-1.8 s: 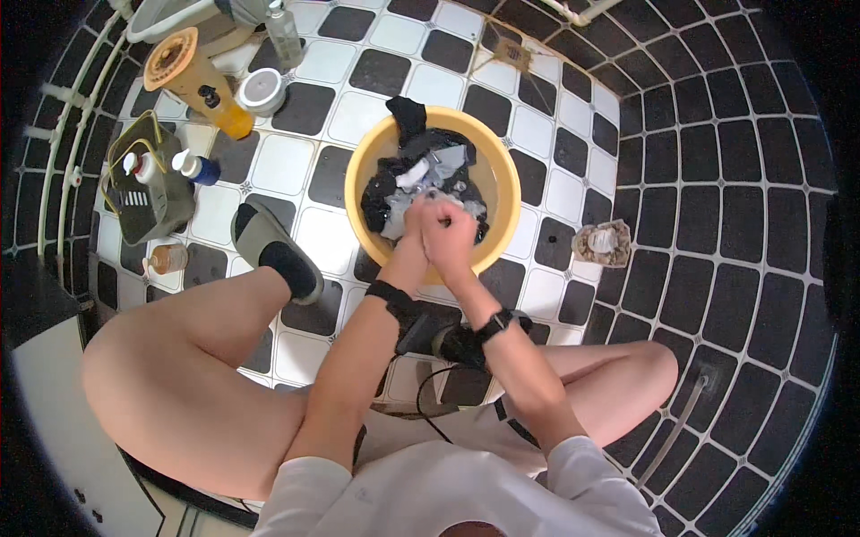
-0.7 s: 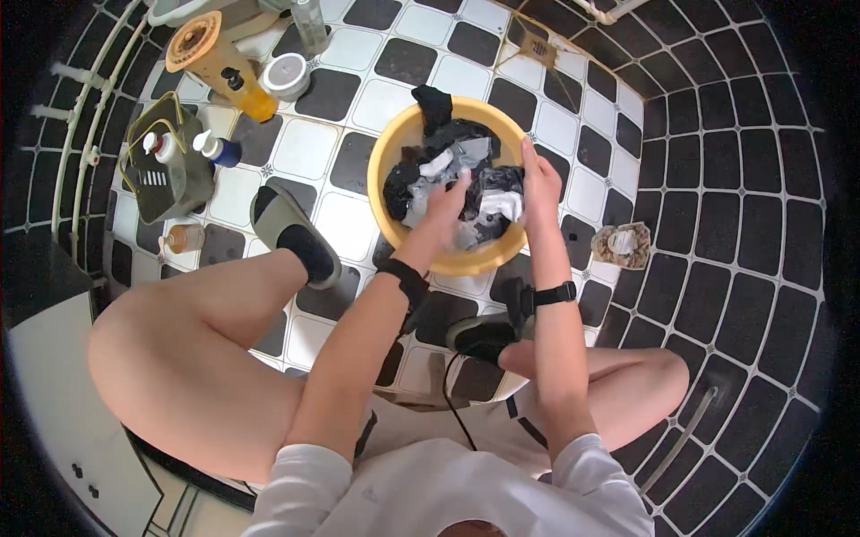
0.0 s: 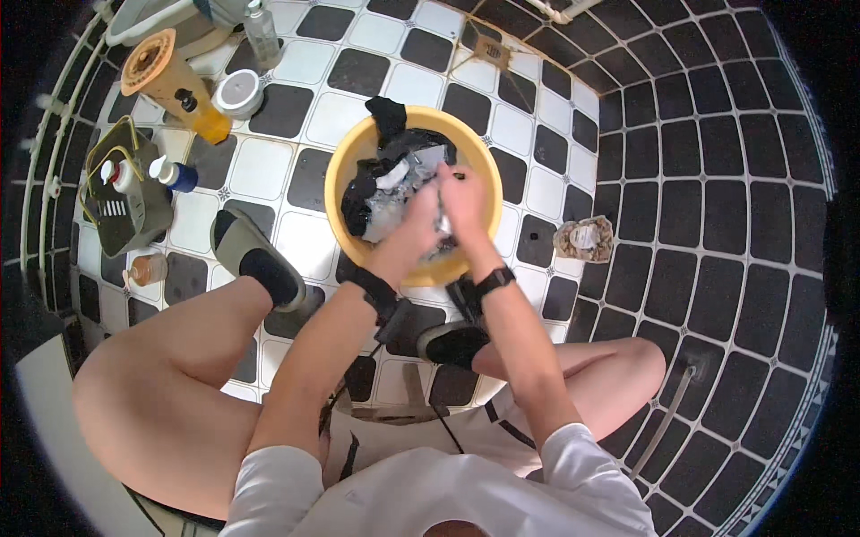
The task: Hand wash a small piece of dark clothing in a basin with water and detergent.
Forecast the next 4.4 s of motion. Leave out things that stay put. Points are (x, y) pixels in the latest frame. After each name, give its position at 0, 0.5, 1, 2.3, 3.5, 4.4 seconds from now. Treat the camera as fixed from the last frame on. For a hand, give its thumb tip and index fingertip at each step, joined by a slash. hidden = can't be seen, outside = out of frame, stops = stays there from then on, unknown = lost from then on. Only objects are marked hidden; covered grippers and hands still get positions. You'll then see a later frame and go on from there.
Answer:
dark sock: (449, 195) (451, 195) (480, 203) hidden (427, 189) (444, 177)
white sock: (442, 223) hidden hidden hidden (446, 217) (467, 188)
left hand: (423, 170)/(443, 184) (428, 189)/(444, 199) (394, 195)/(409, 199) (386, 196)/(396, 190) (413, 146)/(430, 152) (420, 159)/(425, 159)
right hand: (428, 171)/(431, 182) (440, 190)/(439, 196) (400, 201)/(407, 194) (388, 182)/(396, 188) (461, 169)/(434, 185) (464, 159)/(467, 163)

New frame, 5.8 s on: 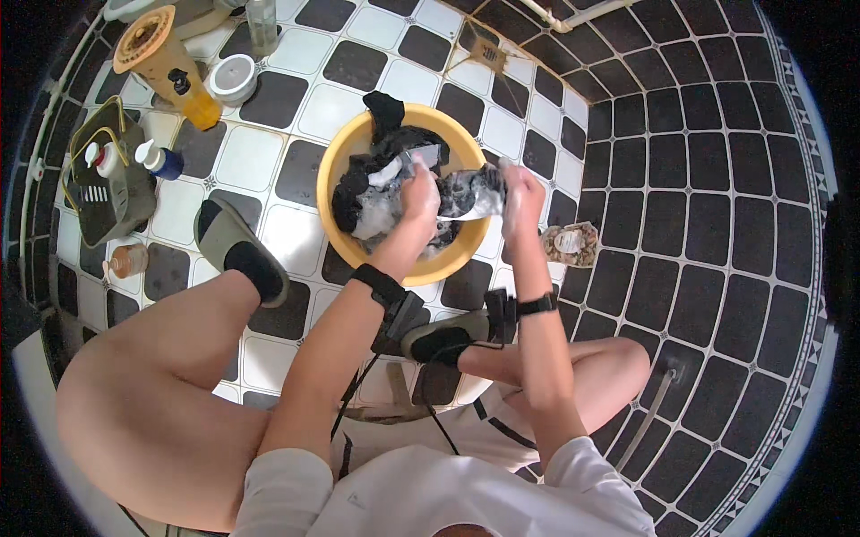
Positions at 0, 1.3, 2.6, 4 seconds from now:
dark sock: (465, 189) (430, 207) (444, 176) (439, 183)
white sock: (481, 207) (438, 229) (432, 201) hidden
left hand: (426, 154)/(445, 178) (408, 162)/(434, 184) (423, 133)/(429, 150) (424, 143)/(432, 155)
right hand: (498, 169)/(492, 177) (449, 190)/(436, 192) (479, 183)/(468, 186) (443, 170)/(453, 180)

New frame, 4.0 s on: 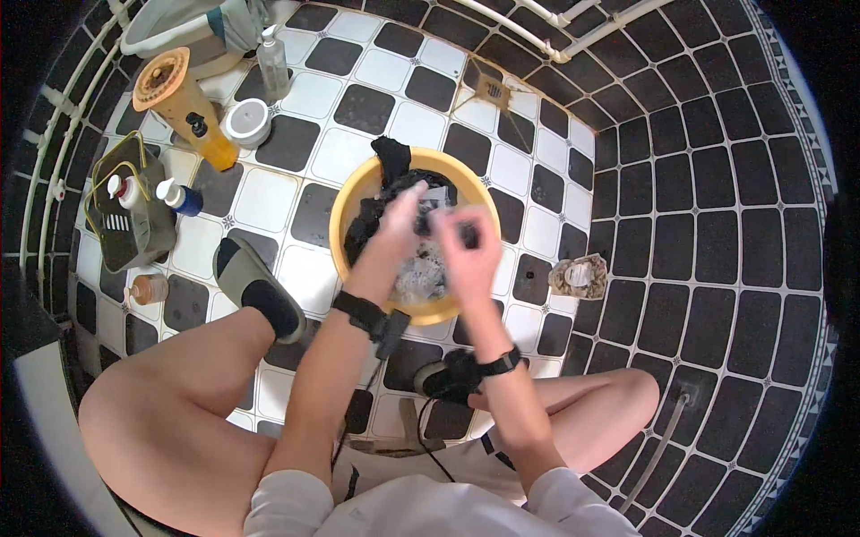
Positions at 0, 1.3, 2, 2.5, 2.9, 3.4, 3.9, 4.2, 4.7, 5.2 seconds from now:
dark sock: (441, 226) (444, 226) (475, 243) (470, 243) (467, 242) (463, 242) (465, 235) (470, 232) (460, 249) (461, 243)
white sock: hidden (445, 258) (472, 250) (460, 260) (460, 257) (459, 253) (488, 260) (501, 246) hidden hidden
left hand: (426, 186)/(435, 197) (427, 176)/(439, 183) (465, 211)/(473, 221) (452, 229)/(467, 234) (442, 232)/(456, 237) (446, 209)/(458, 226) (437, 206)/(447, 214) (453, 209)/(461, 214) (442, 189)/(463, 213) (431, 210)/(452, 227)
right hand: (443, 213)/(453, 223) (467, 240)/(449, 233) (491, 197)/(491, 215) (455, 223)/(460, 229) (442, 233)/(444, 235) (460, 232)/(459, 244) (488, 239)/(493, 234) (520, 211)/(506, 216) (447, 231)/(462, 231) (440, 230)/(443, 234)

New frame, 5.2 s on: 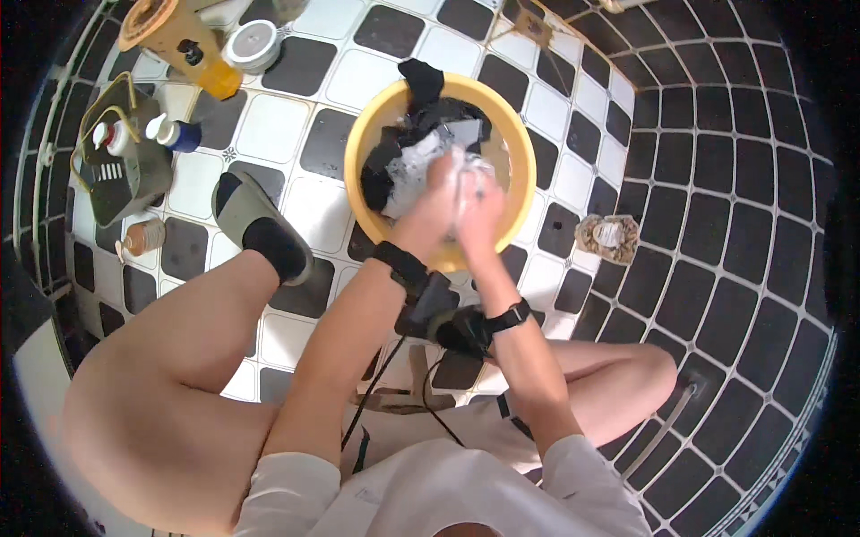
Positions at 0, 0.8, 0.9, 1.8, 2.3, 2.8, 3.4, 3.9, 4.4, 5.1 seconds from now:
dark sock: (493, 184) (493, 174) (489, 174) (416, 134) (360, 130) (401, 103) (458, 122) (482, 166) (468, 180) (460, 122)
white sock: hidden (491, 202) (485, 206) (424, 167) (360, 152) (364, 130) (352, 129) (360, 134) stops
gray sock: (461, 133) (461, 133) (461, 133) (461, 133) (461, 133) (461, 133) (461, 133) (461, 133) (457, 129) (491, 153)
left hand: (461, 143)/(481, 164) (490, 159)/(478, 169) (486, 155)/(474, 166) (423, 89)/(405, 119) (347, 114)/(339, 128) (318, 102)/(332, 122) (320, 118)/(323, 131) (475, 140)/(467, 113) (499, 197)/(486, 170) (465, 141)/(451, 114)
right hand: (470, 167)/(471, 171) (518, 161)/(505, 165) (508, 161)/(498, 173) (452, 135)/(452, 144) (385, 127)/(396, 132) (426, 100)/(404, 102) (498, 126)/(470, 119) (513, 146)/(490, 146) (490, 132)/(495, 127) (507, 156)/(522, 154)

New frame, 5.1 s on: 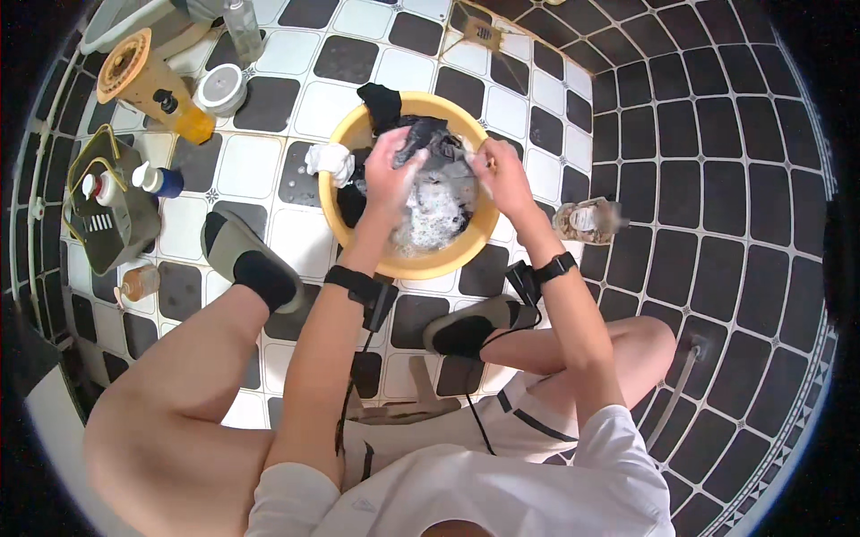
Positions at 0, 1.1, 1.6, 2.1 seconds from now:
dark sock: (421, 137) (491, 151) (485, 167) (471, 179)
gray sock: (454, 161) (482, 158) (494, 156) (481, 161)
left hand: (427, 154)/(411, 130) (475, 162)/(485, 134) (446, 138)/(454, 157) (422, 146)/(435, 155)
right hand: (469, 161)/(484, 157) (495, 130)/(497, 138) (525, 142)/(522, 140) (541, 142)/(533, 150)

